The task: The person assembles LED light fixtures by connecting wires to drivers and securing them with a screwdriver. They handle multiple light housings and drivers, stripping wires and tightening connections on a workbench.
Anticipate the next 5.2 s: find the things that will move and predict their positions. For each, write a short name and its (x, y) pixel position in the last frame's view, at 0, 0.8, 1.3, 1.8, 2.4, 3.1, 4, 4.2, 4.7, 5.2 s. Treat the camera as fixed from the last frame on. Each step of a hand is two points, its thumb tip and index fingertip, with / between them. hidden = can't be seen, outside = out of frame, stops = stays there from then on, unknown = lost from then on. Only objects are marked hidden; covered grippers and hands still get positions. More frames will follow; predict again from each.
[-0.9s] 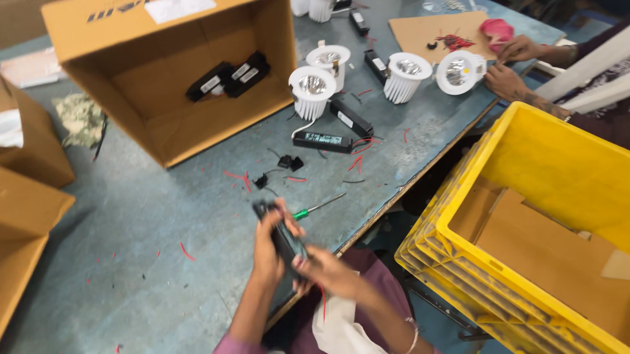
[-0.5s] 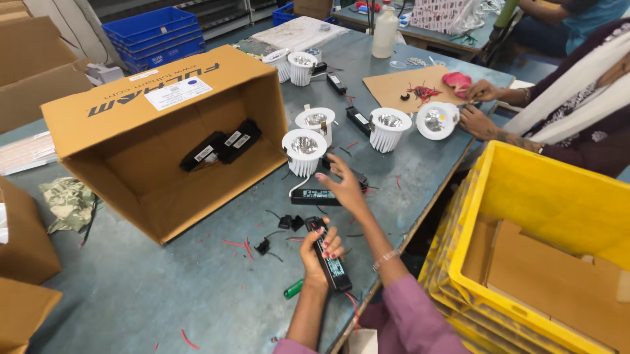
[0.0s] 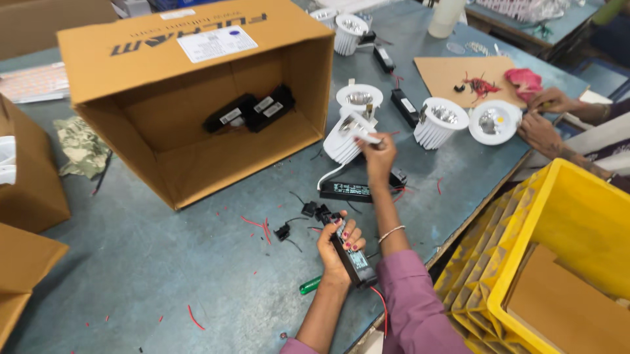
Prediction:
white finned downlight housing: (348, 137) (421, 127) (409, 134) (395, 110) stops
black LED driver with white cable: (346, 191) (394, 196) (394, 200) (393, 201) (413, 168) (380, 143) (362, 163) stops
white finned downlight housing: (359, 102) (359, 102) (359, 102) (359, 102) (359, 102) (359, 102) (357, 108) (360, 111) (362, 114) (417, 124)
right hand: (357, 135)/(370, 129) (406, 142)/(428, 138) (403, 146)/(430, 129) (397, 209)/(411, 196) (427, 170)/(438, 162) (397, 130)/(416, 122) (342, 115)/(367, 87) (348, 114)/(375, 101) (352, 118)/(374, 107) (418, 134)/(437, 132)

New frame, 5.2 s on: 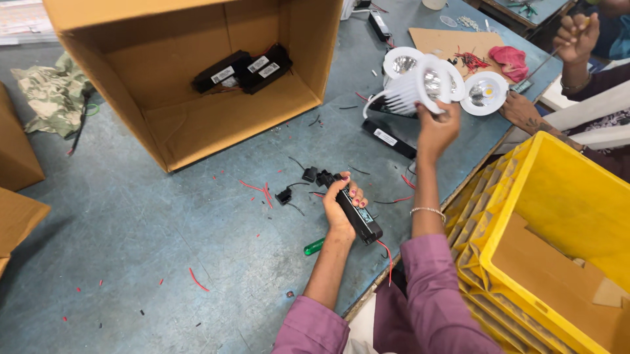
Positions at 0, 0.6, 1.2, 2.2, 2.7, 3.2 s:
black LED driver with red wire: (356, 211) (359, 212) (358, 215) (351, 214) (345, 207) (394, 191)
white finned downlight housing: (418, 88) (456, 112) (444, 116) (410, 92) stops
black LED driver with white cable: (390, 140) (429, 161) (428, 166) (418, 156) (428, 160) (428, 160)
left hand: (344, 180)/(347, 176) (345, 180)/(347, 175) (344, 182)/(347, 177) (337, 182)/(339, 178) (329, 179)/(331, 174) (380, 190)/(381, 169)
right hand: (419, 99)/(437, 97) (446, 119)/(469, 122) (438, 130)/(454, 127) (395, 102)/(429, 79) (352, 193)/(354, 171) (406, 200)/(398, 189)

